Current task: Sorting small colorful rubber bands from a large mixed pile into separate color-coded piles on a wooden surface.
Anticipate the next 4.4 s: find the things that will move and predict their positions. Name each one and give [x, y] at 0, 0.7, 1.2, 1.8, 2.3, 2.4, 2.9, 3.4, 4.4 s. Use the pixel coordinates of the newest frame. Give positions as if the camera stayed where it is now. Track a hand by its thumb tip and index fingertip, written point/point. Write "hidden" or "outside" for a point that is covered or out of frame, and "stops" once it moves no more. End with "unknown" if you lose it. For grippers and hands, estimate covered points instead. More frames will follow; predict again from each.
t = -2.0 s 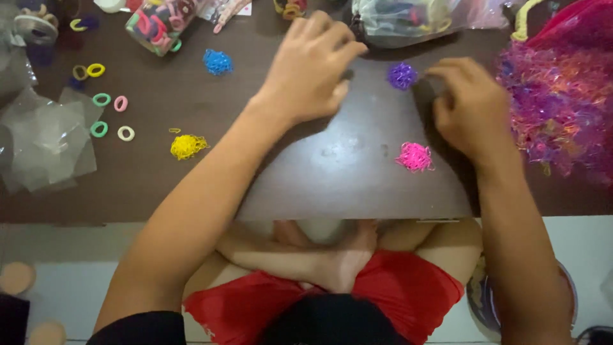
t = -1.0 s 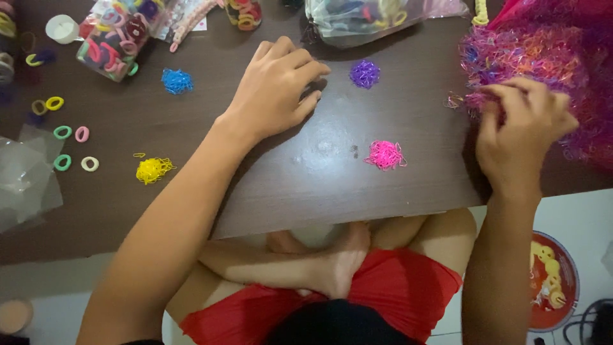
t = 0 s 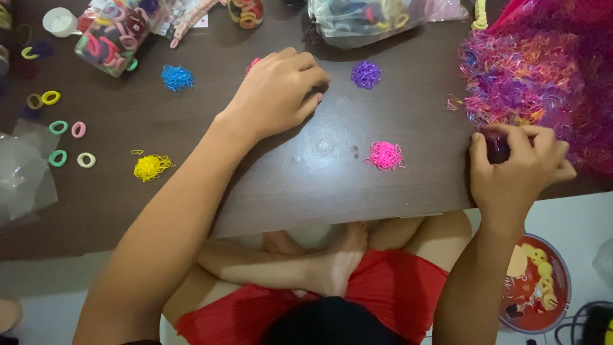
small pink rubber band: hidden [489, 127] [441, 139] [411, 156] [400, 157] hidden hidden hidden hidden
right hand: [479, 134]/[488, 127] [493, 129]/[495, 128] [446, 147]/[447, 139] [425, 162]/[424, 150] [405, 159]/[404, 153] [414, 152]/[406, 140] [400, 163]/[404, 141] [364, 163]/[368, 143] [464, 109]/[469, 108]

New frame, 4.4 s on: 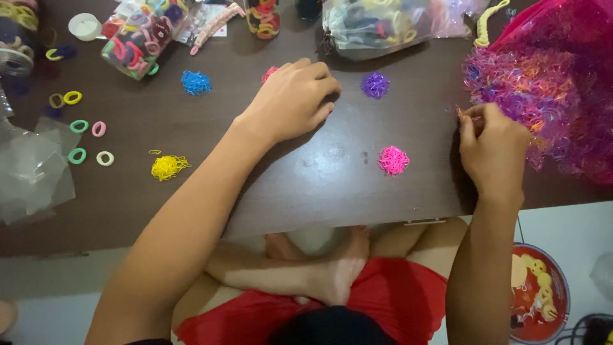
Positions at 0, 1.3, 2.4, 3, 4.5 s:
left hand: [328, 103]/[333, 92] [423, 174]/[433, 157] [147, 160]/[147, 149] [161, 157]/[142, 141] [212, 190]/[189, 143]
right hand: [467, 119]/[472, 118] [420, 153]/[422, 155] [394, 176]/[404, 155] [375, 190]/[391, 146] [491, 89]/[491, 78]

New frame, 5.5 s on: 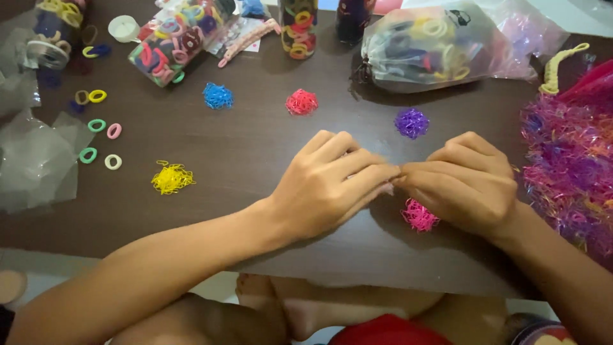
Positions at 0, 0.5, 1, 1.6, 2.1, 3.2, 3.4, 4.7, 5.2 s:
small blue rubber band: [399, 175] [288, 127] [209, 93] hidden hidden hidden hidden hidden hidden
small red rubber band: hidden hidden hidden hidden hidden hidden [470, 132] [390, 176] hidden
left hand: [388, 182]/[395, 166] [192, 63]/[200, 53] [195, 90]/[201, 81] [197, 72]/[197, 62] [297, 98]/[306, 90] [307, 114]/[311, 106] [306, 117]/[312, 109] [367, 186]/[387, 171] [305, 104]/[302, 87]
right hand: [397, 169]/[405, 174] [466, 121]/[473, 117] [477, 113]/[484, 103] [540, 98]/[539, 93] [535, 124]/[534, 112] [510, 134]/[523, 122] [480, 136]/[482, 130] [398, 172]/[398, 176] [452, 120]/[463, 121]

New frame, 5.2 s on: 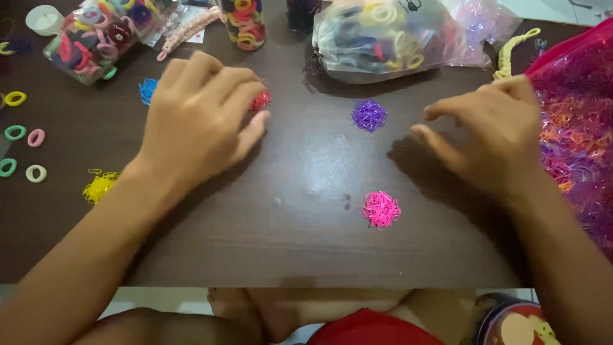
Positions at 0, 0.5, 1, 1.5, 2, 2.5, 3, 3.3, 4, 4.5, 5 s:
left hand: [264, 103]/[258, 84] [258, 104]/[248, 89] [309, 185]/[299, 175] stops
right hand: [420, 115]/[431, 116] [436, 109]/[444, 103] [512, 90]/[506, 79] [508, 114]/[504, 102] [505, 137]/[497, 127] [502, 146]/[498, 136] [495, 150]/[515, 143] [492, 141]/[497, 132] [470, 126]/[461, 115] [460, 114]/[466, 108] [492, 126]/[482, 109]

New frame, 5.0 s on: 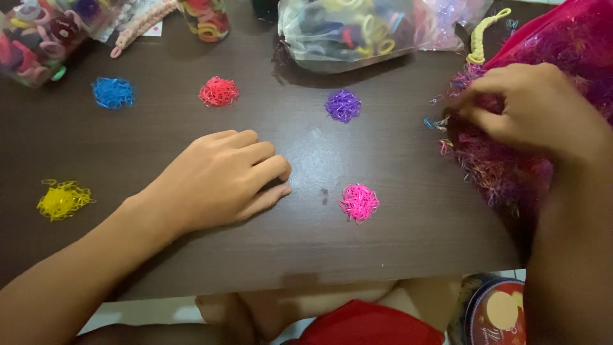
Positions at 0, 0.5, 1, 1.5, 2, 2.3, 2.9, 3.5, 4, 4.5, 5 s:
right hand: [473, 115]/[463, 97] [497, 110]/[494, 103] [472, 154]/[471, 144] [484, 129]/[482, 124] [498, 136]/[490, 123] [485, 155]/[491, 123] [468, 160]/[482, 133] [497, 98]/[507, 88] [505, 98]/[508, 91] [491, 131]/[493, 102] [497, 123]/[500, 100]

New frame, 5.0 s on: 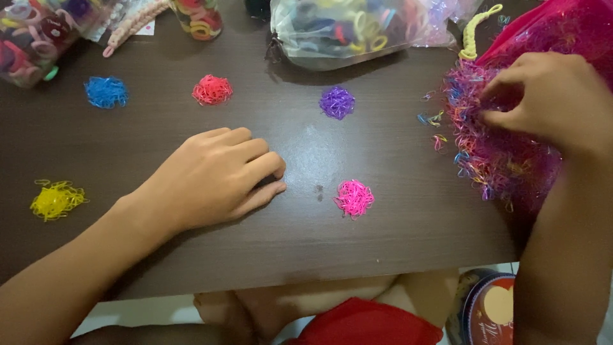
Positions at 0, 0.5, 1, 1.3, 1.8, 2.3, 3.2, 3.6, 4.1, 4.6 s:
right hand: [490, 117]/[493, 94] [474, 123]/[469, 106] [477, 116]/[467, 101] [475, 119]/[466, 103] [471, 115]/[464, 98] [473, 107]/[469, 91] [471, 108]/[466, 95] stops

